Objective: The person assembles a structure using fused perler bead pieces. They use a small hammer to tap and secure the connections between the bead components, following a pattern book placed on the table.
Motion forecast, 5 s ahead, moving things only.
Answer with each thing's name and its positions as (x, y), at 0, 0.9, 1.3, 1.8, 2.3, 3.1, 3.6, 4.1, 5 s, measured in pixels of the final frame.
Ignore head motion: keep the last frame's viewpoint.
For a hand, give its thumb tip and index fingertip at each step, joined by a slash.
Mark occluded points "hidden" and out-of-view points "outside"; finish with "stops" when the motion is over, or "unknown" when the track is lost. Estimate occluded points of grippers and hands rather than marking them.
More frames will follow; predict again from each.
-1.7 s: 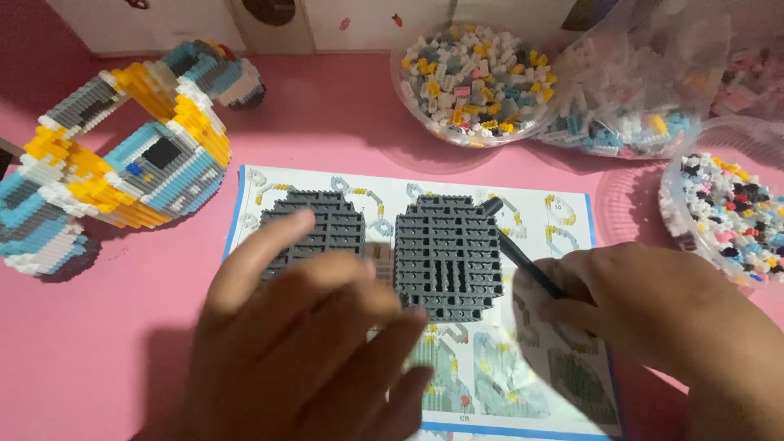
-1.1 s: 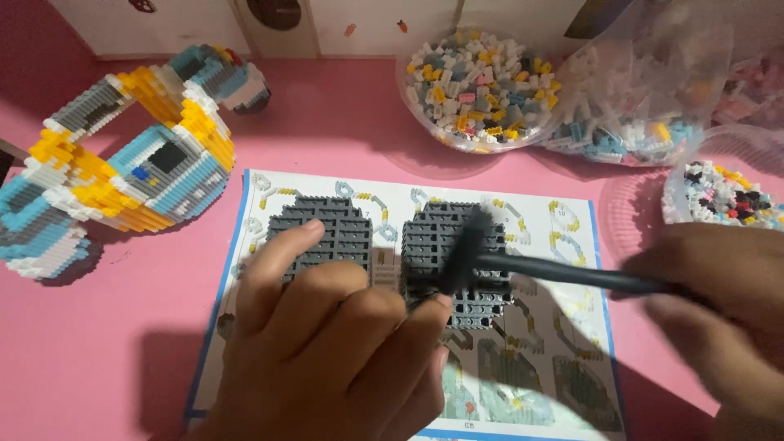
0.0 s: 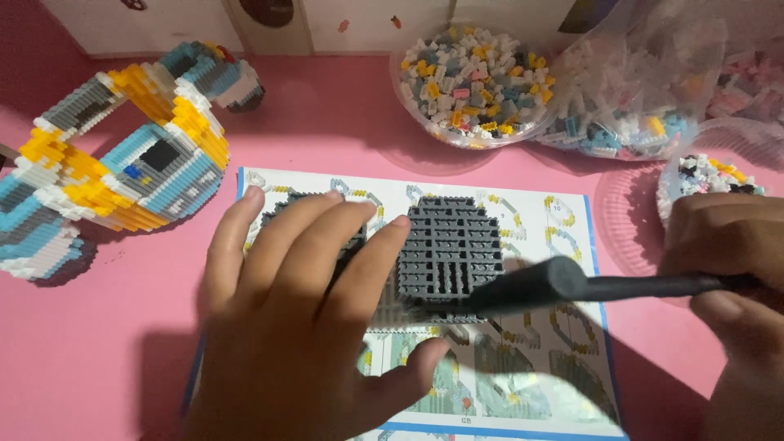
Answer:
small black hammer: (606, 288) (622, 203) (521, 258) (591, 275) (592, 241) (506, 282) (551, 265) (445, 293) (499, 308)
white and gray block legs model: (390, 260) (395, 270) (386, 302) (380, 315) (385, 309) (383, 309) (386, 305) (398, 296) (407, 282)
left hand: (440, 329)/(395, 226) (307, 335)/(329, 221) (323, 395)/(367, 219) (323, 381)/(358, 225) (356, 370)/(353, 184) (364, 371)/(349, 188) (359, 366)/(354, 174) (344, 371)/(353, 206) (364, 355)/(361, 198)
right hand: (698, 284)/(666, 292) (692, 255)/(663, 256) (637, 339)/(591, 328) (698, 425)/(641, 374) (649, 397)/(617, 395) (621, 409)/(580, 406) (607, 409)/(589, 426) (546, 434)/(520, 425) (575, 431)/(555, 440)

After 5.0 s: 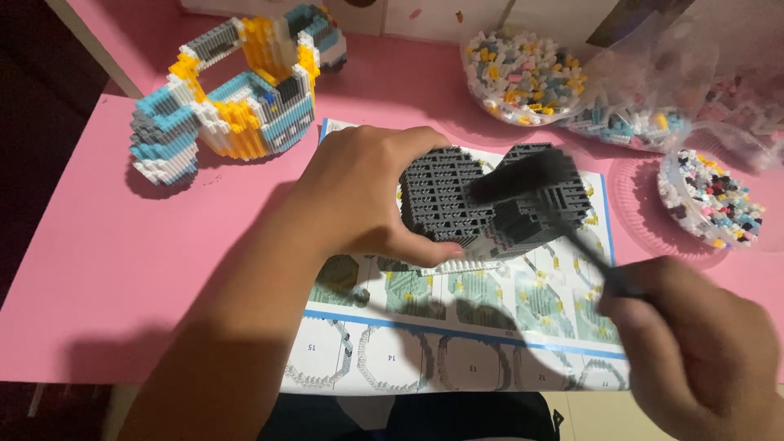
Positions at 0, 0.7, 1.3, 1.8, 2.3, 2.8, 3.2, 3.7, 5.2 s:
small black hammer: (564, 223) (618, 229) (591, 217) (575, 228) (555, 249) (612, 242) (612, 255) (643, 241) (680, 233)
white and gray block legs model: (490, 203) (493, 195) (480, 190) (483, 186) (482, 187) (478, 192) (478, 192) (493, 184) (491, 200)
left hand: (456, 254)/(450, 141) (532, 268)/(520, 95) (506, 264)/(494, 119) (520, 254)/(503, 135) (503, 250)/(491, 155) (511, 255)/(489, 157) (513, 261)/(489, 153) (537, 262)/(508, 104) (525, 282)/(545, 163)
right hand: (622, 302)/(603, 317) (689, 304)/(666, 320) (667, 289)/(649, 301) (655, 280)/(632, 296) (645, 289)/(628, 289) (683, 281)/(656, 290) (679, 292)/(649, 299) (720, 290)/(693, 303) (743, 297)/(713, 312)

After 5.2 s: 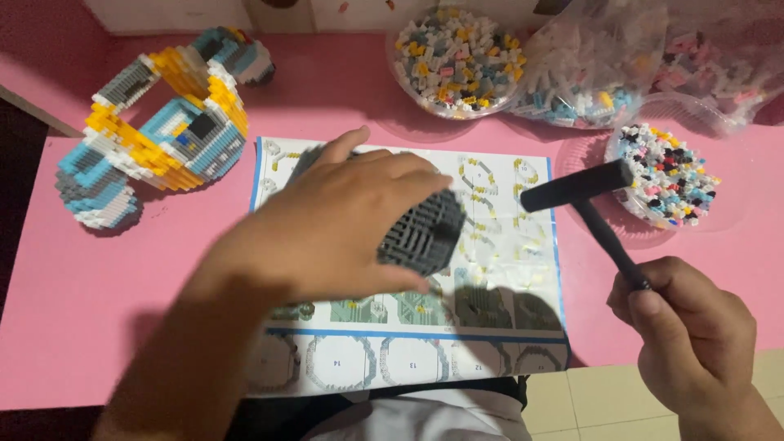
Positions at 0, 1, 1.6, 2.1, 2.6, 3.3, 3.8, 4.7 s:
small black hammer: (598, 228) (512, 257) (571, 289) (533, 208) (481, 222) hidden hidden hidden
white and gray block legs model: (398, 220) (404, 208) (402, 206) (399, 209) (325, 194) (364, 200) (399, 189) (403, 190)
left hand: (431, 297)/(450, 178) (441, 304)/(408, 216) (437, 308)/(407, 222) (420, 309)/(386, 199) (279, 209)/(292, 140) (233, 187)/(328, 125) (268, 213)/(331, 111) (321, 153)/(354, 166)
right hand: (647, 292)/(625, 304) (577, 300)/(563, 303) (616, 319)/(594, 306) (568, 250)/(557, 265) (516, 257)/(533, 243) (447, 236)/(415, 174) (473, 230)/(472, 177) (437, 219)/(493, 97)

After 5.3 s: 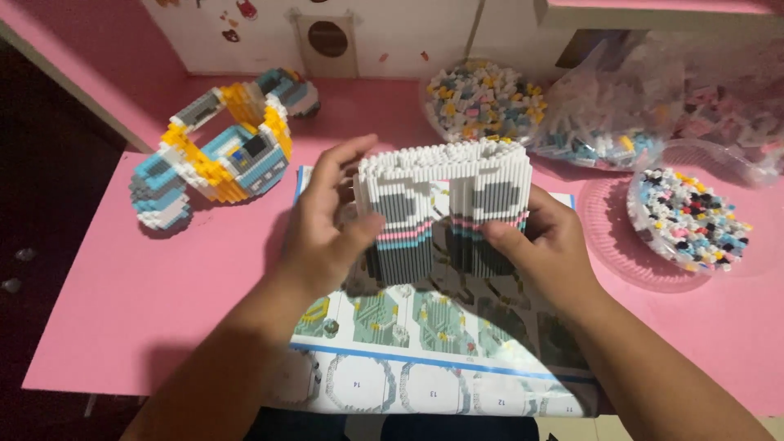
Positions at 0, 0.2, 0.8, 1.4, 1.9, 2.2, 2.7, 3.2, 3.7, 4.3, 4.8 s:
small black hammer: hidden hidden hidden (525, 271) (542, 284) (643, 258) (509, 268) (551, 226) (508, 230) (476, 241) (483, 223)
white and gray block legs model: (443, 208) (432, 215) (427, 224) (420, 235) (427, 249) (423, 252) (430, 244) (434, 234) stops
left hand: (385, 228)/(369, 143) (405, 226)/(376, 152) (397, 224)/(373, 176) (411, 256)/(394, 227) (411, 274)/(403, 214) (406, 287)/(413, 206) (411, 279)/(417, 203) (411, 271)/(399, 188) (411, 270)/(397, 189) (408, 273)/(394, 190) (403, 275)/(394, 189)
right hand: (484, 220)/(484, 204) (478, 231)/(470, 207) (477, 233)/(458, 206) (521, 260)/(540, 229) (597, 324)/(605, 334) (631, 356)/(627, 359) (543, 353)/(521, 335) (581, 340)/(568, 387) (545, 331)/(545, 368) (537, 341)/(557, 385) (529, 319)/(542, 345)

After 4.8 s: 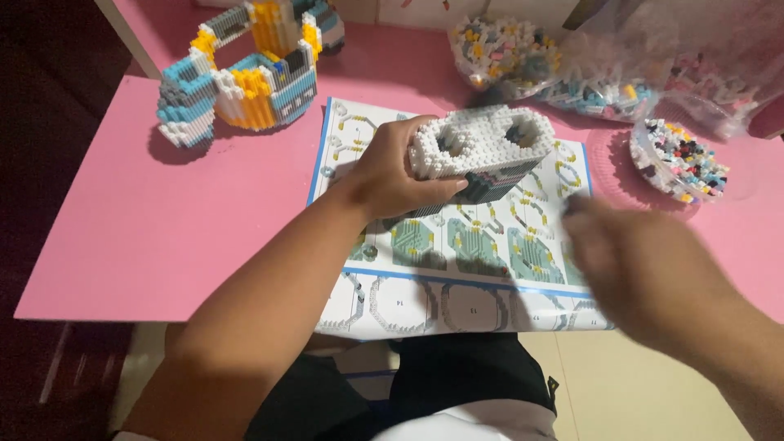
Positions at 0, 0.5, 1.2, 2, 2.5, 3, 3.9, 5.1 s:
small black hammer: (533, 135) (642, 127) (662, 122) (727, 122) (607, 164) (546, 127) (580, 139) (600, 125)
white and gray block legs model: (478, 156) (461, 152) (456, 146) (453, 147) (440, 137) (443, 138) (469, 142) (465, 146)
left hand: (460, 183)/(437, 112) (432, 169)/(433, 105) (440, 174)/(438, 104) (435, 147)/(420, 86) (381, 171)/(407, 155) (427, 215)/(402, 138) (422, 163)/(435, 109) (435, 166)/(427, 112)
right hand: (574, 226)/(583, 253) (694, 204)/(702, 256) (668, 229)/(666, 256) (721, 217)/(713, 270) (643, 244)/(645, 285) (580, 228)/(591, 258) (623, 220)/(639, 270) (646, 196)/(651, 244)

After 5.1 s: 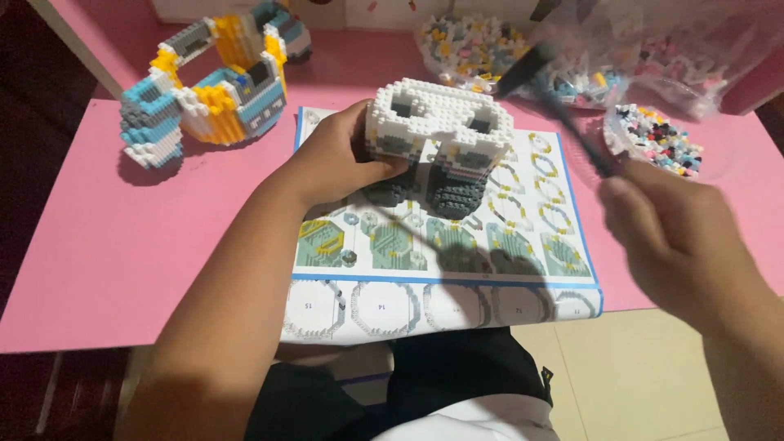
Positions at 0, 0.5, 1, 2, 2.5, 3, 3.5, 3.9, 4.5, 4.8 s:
small black hammer: (561, 116) (582, 125) (654, 91) (662, 86) (677, 56) (624, 80) (585, 112) (576, 121) (544, 144) (538, 162)
left hand: (406, 167)/(396, 113) (406, 165)/(396, 110) (406, 166)/(393, 107) (396, 145)/(384, 100) (395, 148)/(383, 99) (397, 150)/(384, 98) (408, 149)/(397, 100) (412, 147)/(392, 108) (412, 149)/(393, 113) (417, 177)/(395, 109)
right hand: (612, 183)/(621, 231) (621, 215)/(640, 249) (648, 195)/(640, 234) (649, 189)/(637, 229) (671, 157)/(649, 207) (625, 179)/(624, 210) (599, 171)/(592, 209) (588, 179)/(584, 211) (573, 186)/(579, 215) (560, 191)/(570, 204)

